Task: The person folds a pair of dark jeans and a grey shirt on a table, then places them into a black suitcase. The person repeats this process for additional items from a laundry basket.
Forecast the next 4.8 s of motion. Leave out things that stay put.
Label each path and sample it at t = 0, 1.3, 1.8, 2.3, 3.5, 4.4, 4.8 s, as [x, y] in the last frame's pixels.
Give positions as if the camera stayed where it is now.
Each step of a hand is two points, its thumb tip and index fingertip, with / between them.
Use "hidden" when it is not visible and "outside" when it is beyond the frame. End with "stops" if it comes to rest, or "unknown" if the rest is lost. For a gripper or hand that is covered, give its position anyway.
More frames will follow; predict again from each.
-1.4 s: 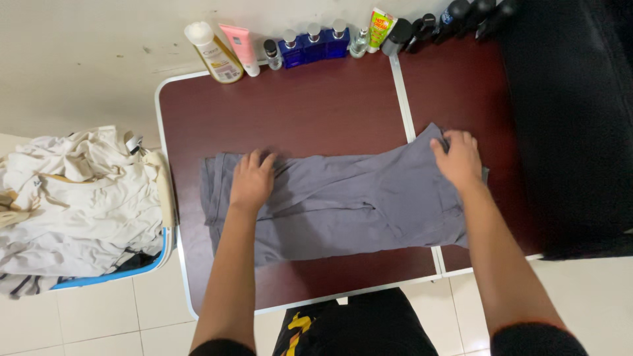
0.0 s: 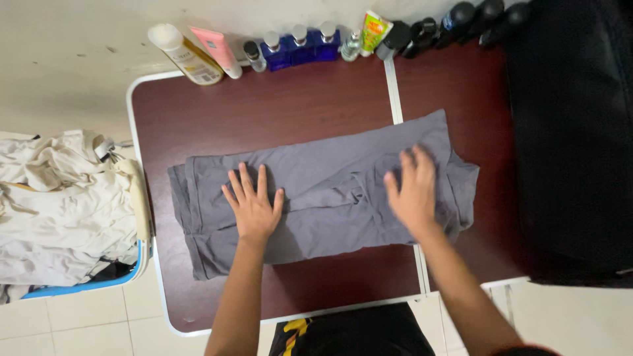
grey shirt: [321, 201] [314, 195] [311, 201] [276, 203] [264, 199] [297, 201] [297, 201]
left hand: [280, 191]/[259, 166] [367, 209]/[355, 175] [401, 185]/[381, 159] [328, 176]/[318, 151] [206, 215]/[168, 196] [303, 200]/[285, 166] [313, 198]/[296, 164]
right hand: [388, 177]/[404, 154] [430, 199]/[445, 192] [406, 200]/[419, 185] [346, 219]/[352, 193] [322, 216]/[340, 199] [321, 195]/[330, 168] [335, 193]/[343, 167]

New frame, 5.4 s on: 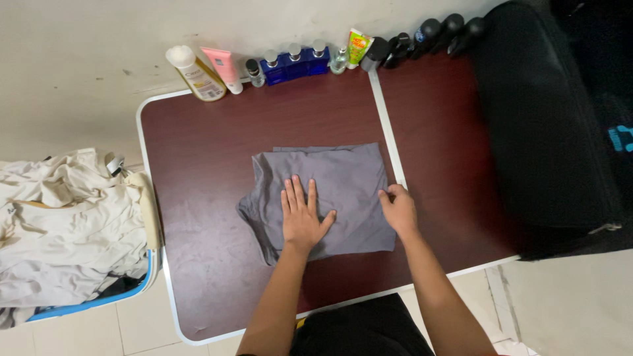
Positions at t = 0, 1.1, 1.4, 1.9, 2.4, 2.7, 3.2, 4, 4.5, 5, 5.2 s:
grey shirt: [321, 203] [309, 203] [307, 200] [311, 201] [306, 203] [304, 203] [302, 203] [305, 202] [305, 204] [316, 204] [317, 206]
left hand: [334, 211]/[309, 179] [356, 177]/[350, 172] [368, 191]/[357, 178] [355, 197]/[353, 182] [361, 179]/[347, 177] [350, 182]/[343, 178] [344, 192]/[343, 182] [346, 189]/[338, 176] [343, 206]/[333, 187] [340, 212]/[320, 183] [340, 211]/[322, 182]
right hand: [381, 191]/[390, 188] [370, 210]/[374, 196] [355, 223]/[363, 204] [365, 200]/[370, 178] [358, 205]/[369, 176] [353, 204]/[363, 180] [351, 207]/[353, 178] [347, 206]/[359, 183] [343, 207]/[347, 176] [349, 205]/[345, 174] [342, 205]/[339, 177]

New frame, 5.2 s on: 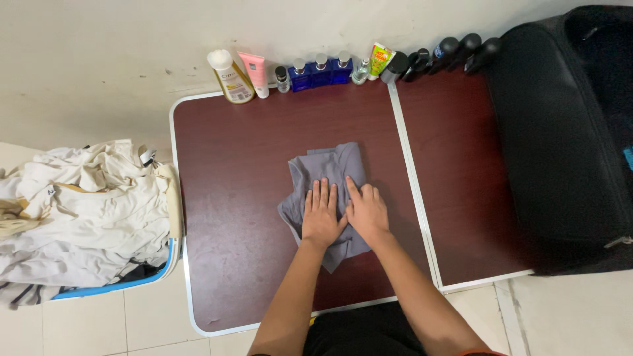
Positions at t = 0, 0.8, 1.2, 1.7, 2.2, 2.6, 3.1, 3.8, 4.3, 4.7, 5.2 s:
grey shirt: [326, 205] [325, 210] [321, 212] [319, 212] [315, 212] [307, 212] [310, 212] [296, 218] [291, 221] [284, 229] [298, 228]
left hand: [349, 210]/[332, 181] [324, 218]/[296, 190] [324, 220]/[299, 190] [326, 218]/[298, 191] [312, 216]/[297, 190] [305, 221]/[282, 202] [300, 216]/[283, 199] [291, 201]/[274, 200] [287, 202]/[270, 204] [277, 215]/[271, 223] [278, 214]/[285, 209]
right hand: [350, 205]/[349, 177] [336, 200]/[358, 182] [329, 203]/[349, 180] [326, 211]/[338, 180] [317, 209]/[317, 184] [308, 214]/[306, 186] [312, 203]/[328, 182] [295, 217]/[311, 193] [285, 238]/[294, 198] [277, 252]/[297, 208] [291, 235]/[299, 217]

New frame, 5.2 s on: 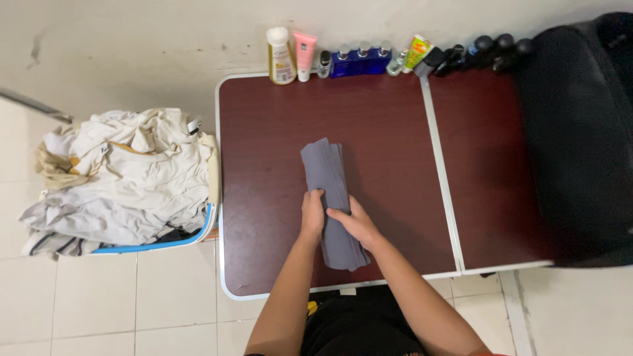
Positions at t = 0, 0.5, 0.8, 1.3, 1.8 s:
grey shirt: [334, 205] [383, 217] [420, 227] [543, 230] outside
left hand: [318, 189]/[321, 188] [393, 205]/[387, 198] [438, 214]/[425, 205] [550, 211]/[524, 190] outside
right hand: [330, 210]/[336, 195] [381, 223]/[384, 206] [418, 232]/[433, 209] [545, 240]/[561, 201] outside

